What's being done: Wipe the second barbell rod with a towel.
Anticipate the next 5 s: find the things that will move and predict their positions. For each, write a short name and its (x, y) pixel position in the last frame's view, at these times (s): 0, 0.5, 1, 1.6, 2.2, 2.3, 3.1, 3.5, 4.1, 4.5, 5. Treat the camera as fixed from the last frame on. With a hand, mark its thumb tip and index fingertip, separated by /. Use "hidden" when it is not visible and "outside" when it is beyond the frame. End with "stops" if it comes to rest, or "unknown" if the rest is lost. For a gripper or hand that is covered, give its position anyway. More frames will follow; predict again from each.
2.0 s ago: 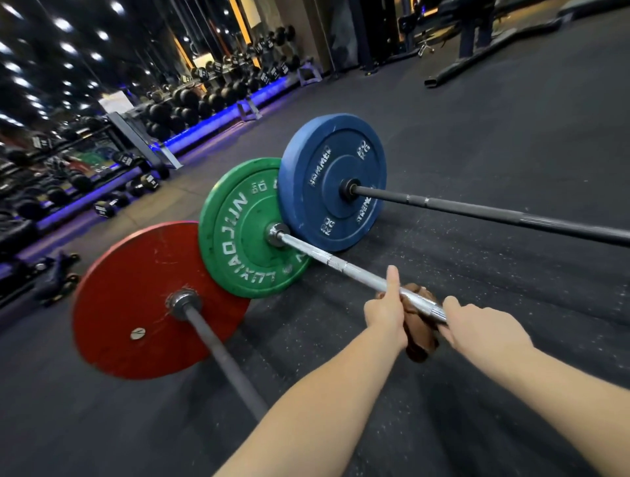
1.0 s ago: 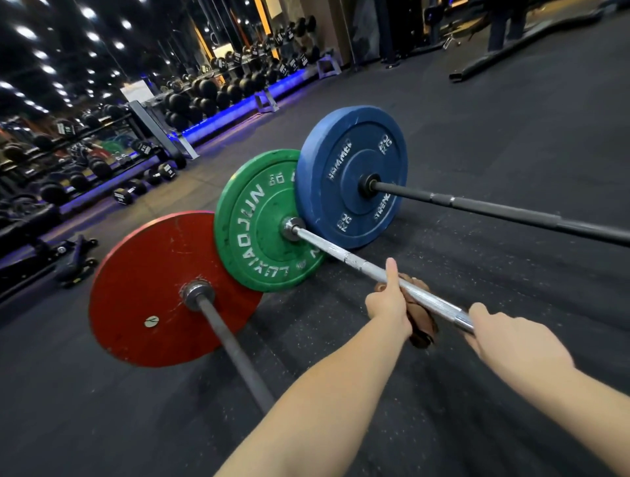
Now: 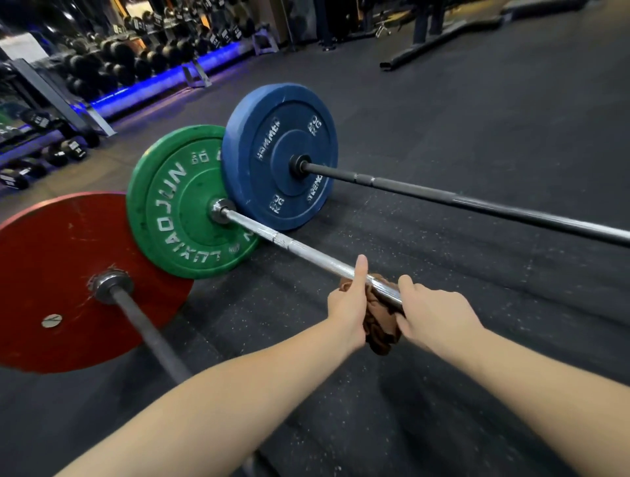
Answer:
brown towel: (379, 315) (379, 312) (420, 312) (399, 315) (465, 344) (435, 329) (487, 340) (486, 339) (563, 379) (629, 430) (616, 417)
left hand: (371, 259)/(374, 286) (377, 241)/(369, 281) (409, 260)/(403, 286) (398, 264)/(381, 280) (468, 297)/(448, 309) (425, 284)/(415, 299) (467, 308)/(475, 314) (457, 305)/(470, 308) (506, 305)/(517, 331) (542, 337)/(614, 368) (520, 337)/(603, 358)
right hand: (397, 308)/(405, 290) (457, 344)/(478, 331) (462, 344)/(481, 330) (496, 369)/(518, 340) (510, 363)/(540, 356) (507, 364)/(541, 357) (509, 361)/(534, 346) outside outside outside outside

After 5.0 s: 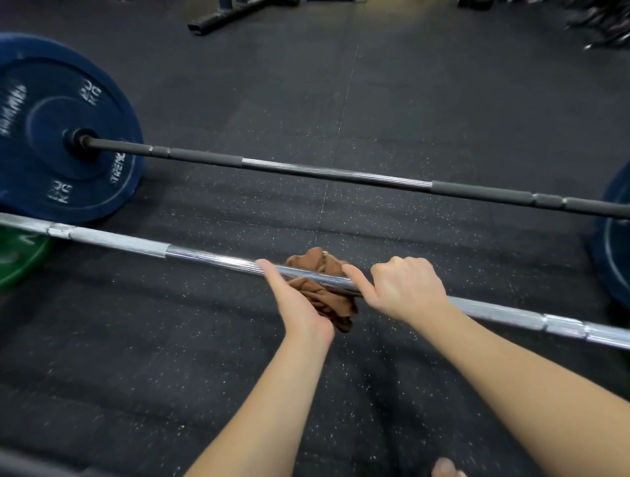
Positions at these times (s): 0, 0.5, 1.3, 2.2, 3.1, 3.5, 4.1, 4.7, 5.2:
brown towel: (324, 290) (359, 303) (359, 301) (388, 309) (451, 321) (444, 326) (443, 325) (491, 327) (466, 326)
left hand: (266, 257)/(318, 256) (308, 262)/(361, 267) (367, 232)/(341, 259) (377, 255)/(333, 283) (377, 252)/(337, 282) stops
right hand: (348, 267)/(391, 287) (389, 307)/(370, 335) (376, 268)/(353, 267) (398, 284)/(405, 278) (460, 287)/(455, 291) (461, 294)/(440, 320) (449, 296)/(456, 292) (513, 293)/(502, 302) (484, 298)/(494, 300)

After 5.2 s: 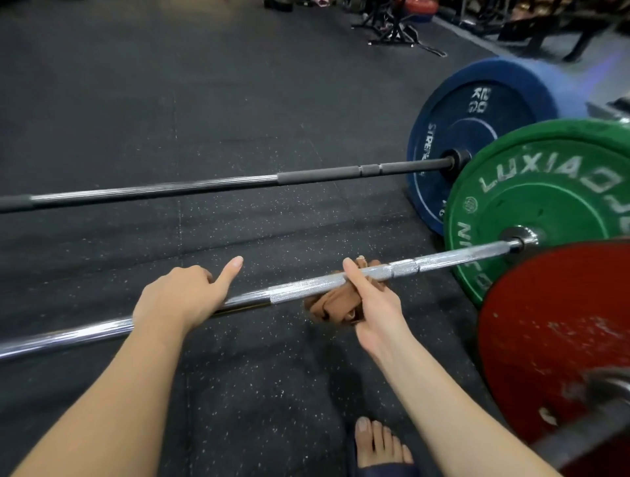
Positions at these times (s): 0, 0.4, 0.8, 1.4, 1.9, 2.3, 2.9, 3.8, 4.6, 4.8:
brown towel: (340, 297) (375, 290) (360, 292) (365, 292) (396, 286) (375, 295) (424, 283) (438, 283) (447, 273) (447, 273)
left hand: (237, 260)/(209, 302) (238, 259)/(214, 293) (242, 258)/(215, 300) (273, 254)/(250, 292) (335, 255)/(304, 283) (338, 257)/(303, 290) (336, 259)/(299, 298) stops
right hand: (344, 268)/(355, 265) (383, 252)/(384, 263) (347, 273)/(379, 253) (368, 263)/(386, 258) (395, 257)/(405, 259) (376, 264)/(394, 259) (425, 249)/(435, 252) (473, 233)/(473, 248) (484, 226)/(489, 231) (480, 230)/(475, 240)

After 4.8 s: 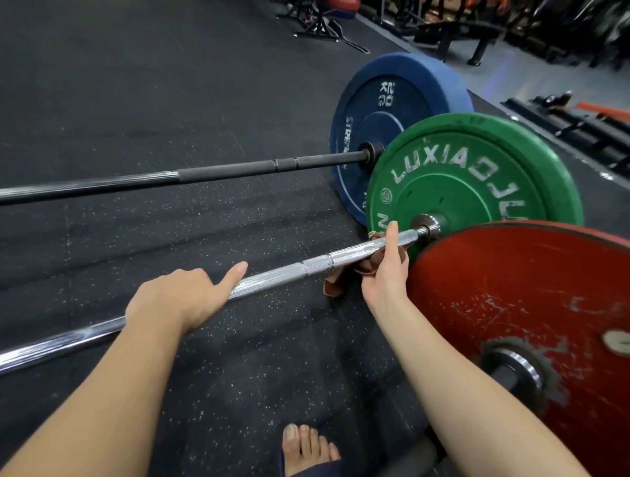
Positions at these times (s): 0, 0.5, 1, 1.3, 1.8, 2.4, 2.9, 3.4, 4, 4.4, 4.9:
brown towel: (362, 266) (389, 251) (377, 259) (368, 268) (371, 271) (358, 280) (348, 288) (383, 254) (345, 275) (379, 251) (382, 256)
right hand: (387, 222)/(387, 230) (368, 237)/(424, 244) (364, 242)/(399, 245) (386, 231)/(421, 245) (388, 238)/(391, 249) (382, 241)/(366, 254) (373, 254)/(360, 257) (396, 235)/(408, 241) (373, 246)/(381, 246) (394, 244)/(403, 240) (404, 242)/(413, 241)

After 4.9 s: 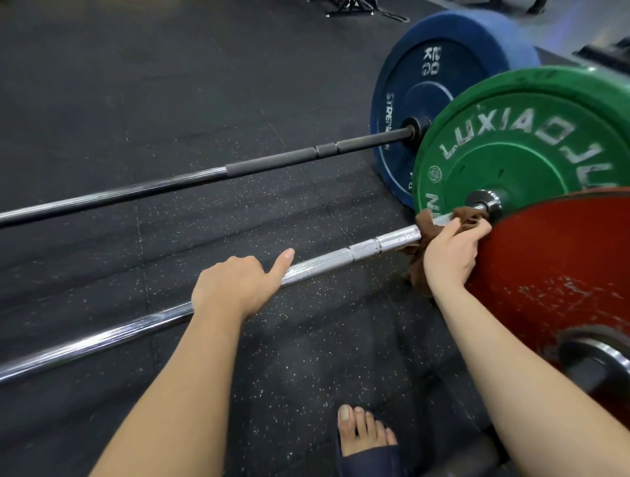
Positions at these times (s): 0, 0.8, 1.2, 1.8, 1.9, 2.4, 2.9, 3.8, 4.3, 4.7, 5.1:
brown towel: (433, 238) (426, 238) (341, 286) (342, 284) (337, 288) (313, 298) (337, 286) (306, 308) (280, 324) (306, 325) (313, 311)
left hand: (290, 254)/(258, 289) (289, 253)/(257, 291) (290, 253)/(256, 292) (290, 253)/(256, 292) (290, 253)/(256, 292) (289, 252)/(258, 287) (289, 254)/(255, 292) (289, 253)/(256, 290) (274, 243)/(259, 281) (230, 263)/(218, 250) (242, 274)/(325, 306)
right hand: (458, 221)/(469, 220) (441, 230)/(445, 225) (367, 257)/(369, 245) (357, 263)/(359, 245) (363, 261)/(367, 244) (321, 278)/(313, 252) (348, 264)/(341, 243) (326, 273)/(318, 250) (295, 284)/(287, 264) (299, 267)/(305, 264) (276, 289)/(308, 245)

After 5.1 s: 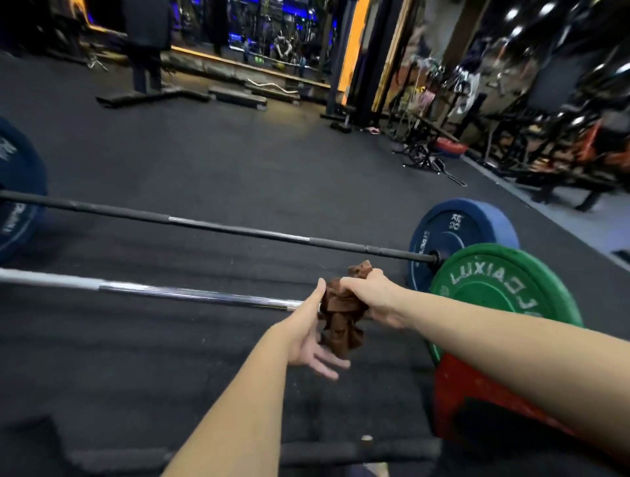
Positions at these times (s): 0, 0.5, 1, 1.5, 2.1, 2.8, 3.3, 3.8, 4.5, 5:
brown towel: (343, 310) (314, 332) (328, 316) (336, 319) (324, 305) (291, 298) (290, 300) (288, 299) (230, 291) (183, 284)
left hand: (323, 276)/(346, 318) (337, 317)/(332, 318) (341, 330)/(327, 322) (353, 320)/(334, 317) (337, 310)/(319, 305) (300, 303)/(285, 296) (297, 306)/(284, 300) (295, 307)/(282, 299) (239, 300)/(224, 293) (193, 290)/(175, 289)
right hand: (334, 287)/(349, 282) (331, 332)/(323, 319) (350, 332)/(350, 305) (351, 321)/(361, 322) (346, 317)/(355, 317) (348, 317)/(355, 320) (346, 315)/(355, 317) (334, 317)/(343, 313) (267, 306)/(277, 307) (266, 307)/(277, 308)

